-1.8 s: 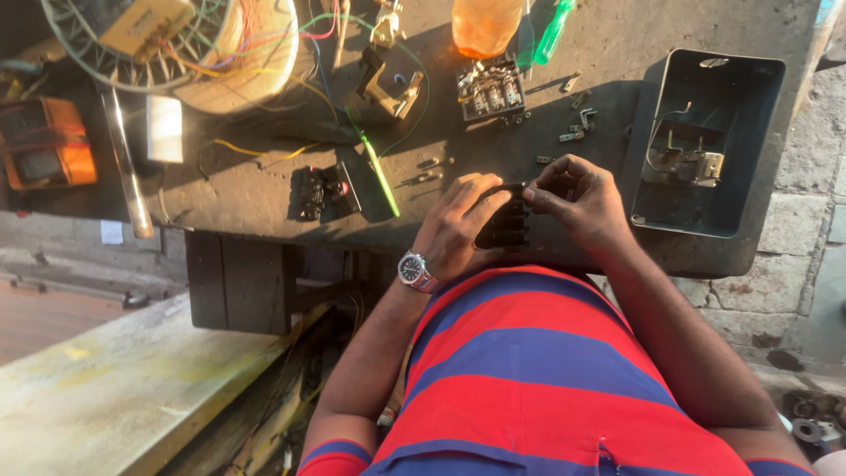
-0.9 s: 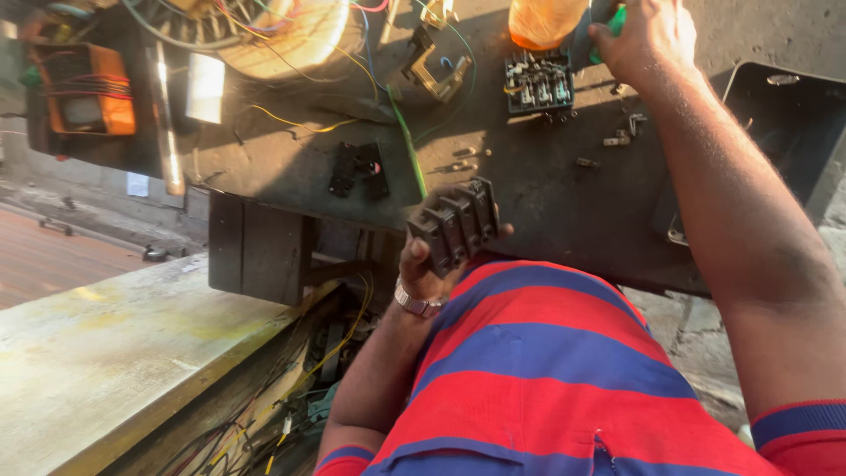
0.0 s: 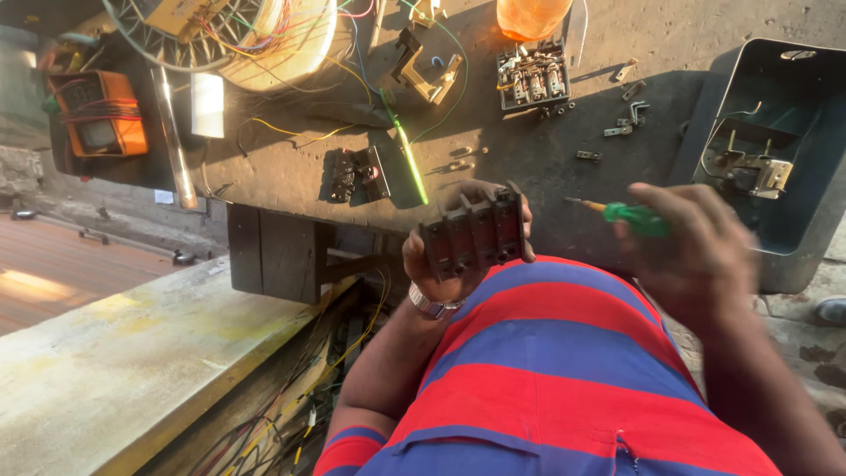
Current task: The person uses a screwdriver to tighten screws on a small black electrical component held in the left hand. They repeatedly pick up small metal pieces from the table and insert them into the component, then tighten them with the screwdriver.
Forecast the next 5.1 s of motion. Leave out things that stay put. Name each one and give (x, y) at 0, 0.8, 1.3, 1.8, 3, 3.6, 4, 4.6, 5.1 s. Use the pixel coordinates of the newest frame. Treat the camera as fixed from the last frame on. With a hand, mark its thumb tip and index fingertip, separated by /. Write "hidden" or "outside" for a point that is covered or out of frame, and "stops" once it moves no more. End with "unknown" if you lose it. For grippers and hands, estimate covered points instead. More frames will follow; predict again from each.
black ribbed terminal block: (473, 235) (482, 216) (490, 216) (507, 218) (506, 193) (482, 194) (469, 204) (460, 209) (444, 210)
green-handled screwdriver: (624, 216) (721, 246) (711, 258) (705, 267) (655, 192) (659, 129) (609, 184) (587, 239) (608, 231)
left hand: (404, 241)/(494, 199) (420, 219)/(497, 181) (427, 206)/(510, 174) (445, 206)/(519, 173) (455, 182)/(515, 154) (429, 191)/(485, 166) (421, 207)/(468, 166) (415, 214)/(467, 168) (426, 229)/(451, 170)
right hand: (627, 227)/(647, 196) (733, 281)/(737, 227) (738, 258)/(738, 241) (770, 296)/(771, 228) (756, 208)/(749, 176) (758, 96)/(738, 93) (742, 187)/(724, 159) (701, 254)/(719, 203) (647, 249)/(648, 221)

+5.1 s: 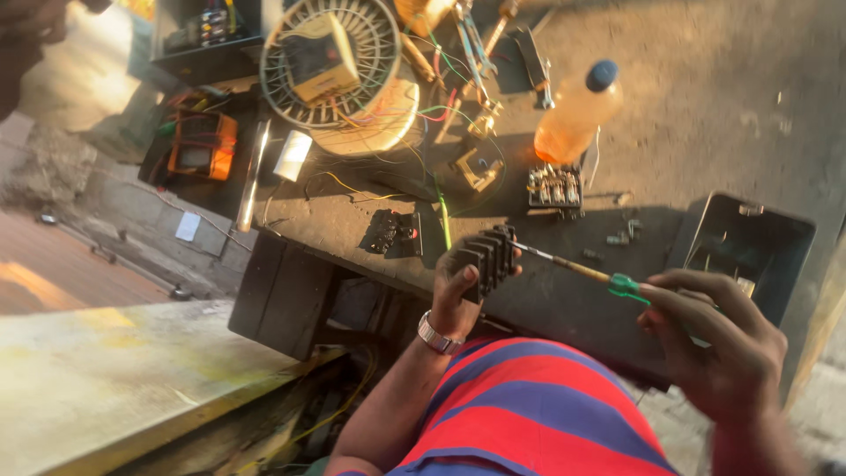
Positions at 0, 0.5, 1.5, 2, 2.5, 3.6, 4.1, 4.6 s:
black ribbed terminal block: (486, 262) (492, 268) (500, 270) (496, 275) (496, 276) (487, 256) (516, 297) (518, 293)
green-handled screwdriver: (621, 284) (600, 321) (608, 315) (617, 323) (635, 312) (709, 248) (657, 144) (645, 154)
left hand: (472, 271)/(494, 235) (486, 289)/(497, 246) (512, 301)/(512, 248) (511, 311)/(511, 255) (513, 308)/(510, 255) (493, 264)/(493, 233) (544, 333)/(523, 273) (539, 331)/(526, 265)
right hand: (650, 306)/(651, 283) (629, 335)/(620, 315) (619, 343)/(618, 315) (626, 351)/(628, 331) (634, 315)/(629, 295) (688, 273)/(692, 240) (659, 164)/(651, 132) (593, 260)/(593, 249)

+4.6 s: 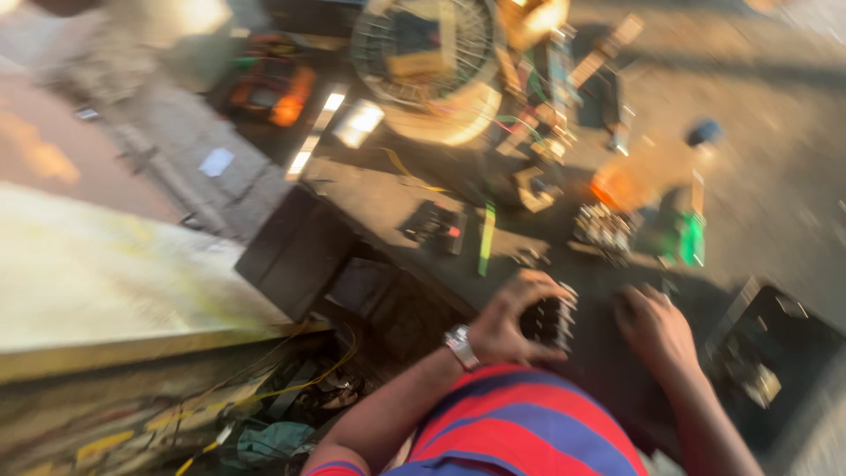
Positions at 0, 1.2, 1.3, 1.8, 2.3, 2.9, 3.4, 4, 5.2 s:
black ribbed terminal block: (547, 319) (585, 328) (586, 328) (577, 314) (458, 271) (438, 279) (410, 269) (476, 321) (539, 344)
left hand: (557, 361)/(564, 295) (584, 365)/(597, 321) (591, 367)/(600, 323) (591, 358)/(589, 308) (454, 290)/(448, 257) (425, 288)/(437, 260) (365, 258)/(417, 243) (434, 320)/(475, 299) (496, 332)/(536, 318)
right hand: (618, 310)/(621, 299) (609, 337)/(611, 328) (612, 335)/(615, 326) (669, 284)/(671, 275) (648, 266)/(641, 260) (524, 268)/(530, 264) (521, 268)/(523, 264) (550, 301)/(548, 290) (595, 366)/(595, 353)

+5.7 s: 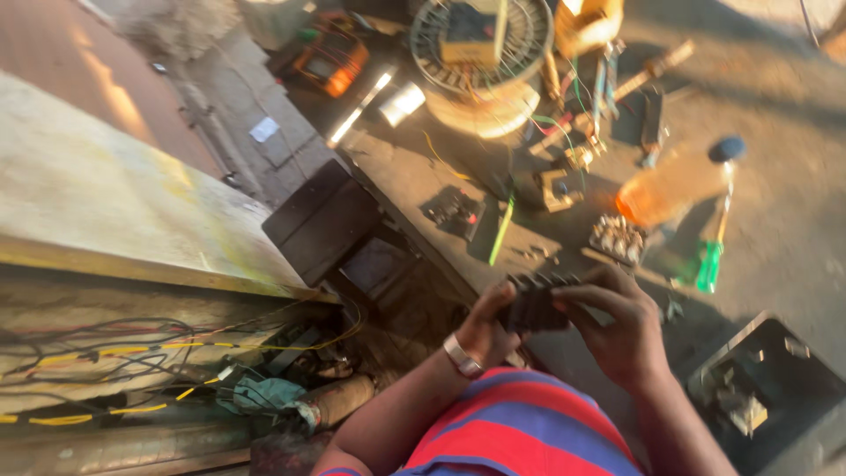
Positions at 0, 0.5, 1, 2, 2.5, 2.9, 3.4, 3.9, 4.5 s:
black ribbed terminal block: (539, 303) (566, 308) (576, 318) (534, 271) (533, 274) (532, 279) (526, 282) (512, 281) (502, 290)
green-handled screwdriver: (714, 249) (714, 249) (714, 249) (797, 320) (625, 345) (628, 344) (633, 348) (617, 342) (611, 349)
left hand: (504, 284)/(543, 281) (546, 295)/(565, 291) (563, 309)/(577, 302) (496, 252)/(538, 251) (494, 254)/(537, 253) (506, 267)/(528, 265) (519, 275)/(524, 266) (515, 276)/(519, 265) (507, 286)/(509, 275)
right hand: (561, 308)/(559, 290) (584, 314)/(598, 303) (592, 320)/(611, 306) (769, 312)/(784, 306) (625, 364)/(625, 334) (654, 372)/(630, 340) (660, 384)/(639, 339) (615, 353)/(618, 340) (604, 359)/(614, 336)

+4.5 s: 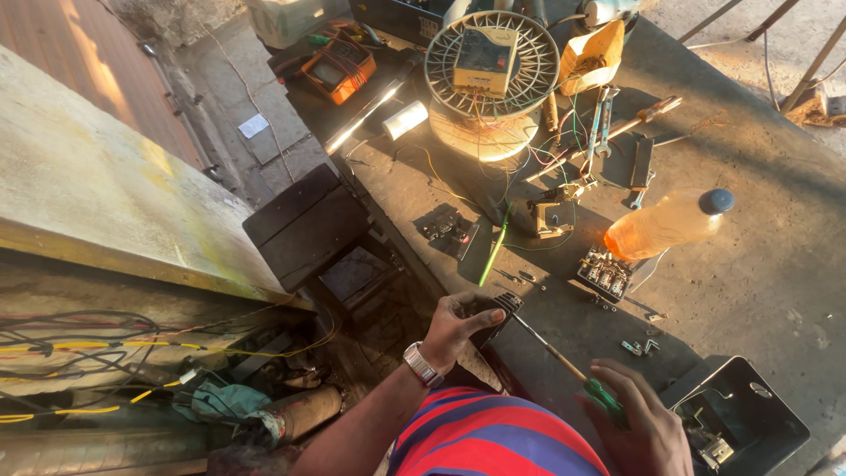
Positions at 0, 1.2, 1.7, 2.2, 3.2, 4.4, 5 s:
black ribbed terminal block: (492, 319) (504, 320) (501, 320) (502, 328) (498, 335) (467, 302) (472, 300)
green-handled screwdriver: (594, 387) (604, 397) (593, 403) (590, 409) (586, 412) (732, 380) (719, 295)
left hand: (498, 315)/(499, 304) (513, 334)/(513, 314) (508, 339)/(512, 313) (514, 345)/(517, 318) (486, 316)/(497, 318) (452, 299)/(466, 289) (473, 327)/(454, 265)
right hand: (587, 397)/(599, 374) (596, 412)/(605, 391) (599, 406)/(598, 385) (588, 424)/(585, 394) (576, 432)/(577, 400) (715, 387)/(714, 362) (687, 305)/(689, 297)

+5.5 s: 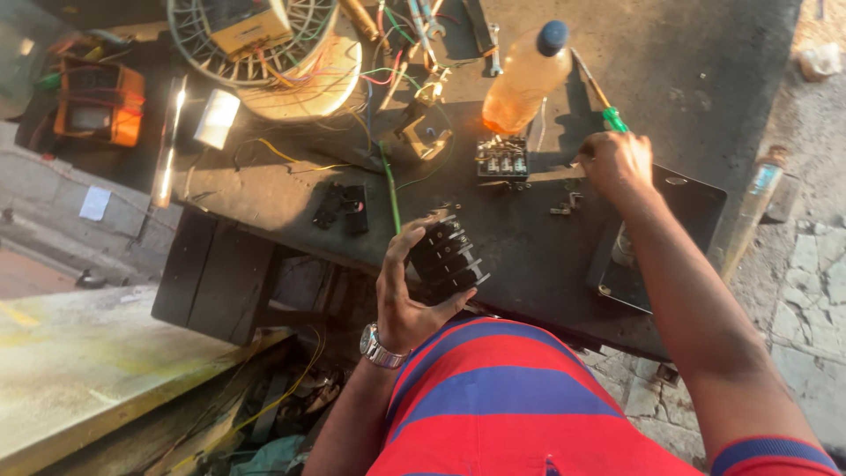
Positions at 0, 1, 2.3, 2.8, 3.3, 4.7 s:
black ribbed terminal block: (446, 259) (444, 261) (476, 272) (378, 258) (383, 276) (367, 248)
left hand: (474, 290)/(422, 229) (471, 295)/(420, 235) (496, 306)/(490, 277) (374, 275)/(370, 258) (348, 292)/(373, 261) (328, 256)/(365, 233)
right hand: (578, 155)/(581, 150) (578, 209)/(578, 203) (516, 270)/(513, 269) (499, 212)/(504, 211) (463, 211)/(467, 206) (511, 251)/(508, 243)

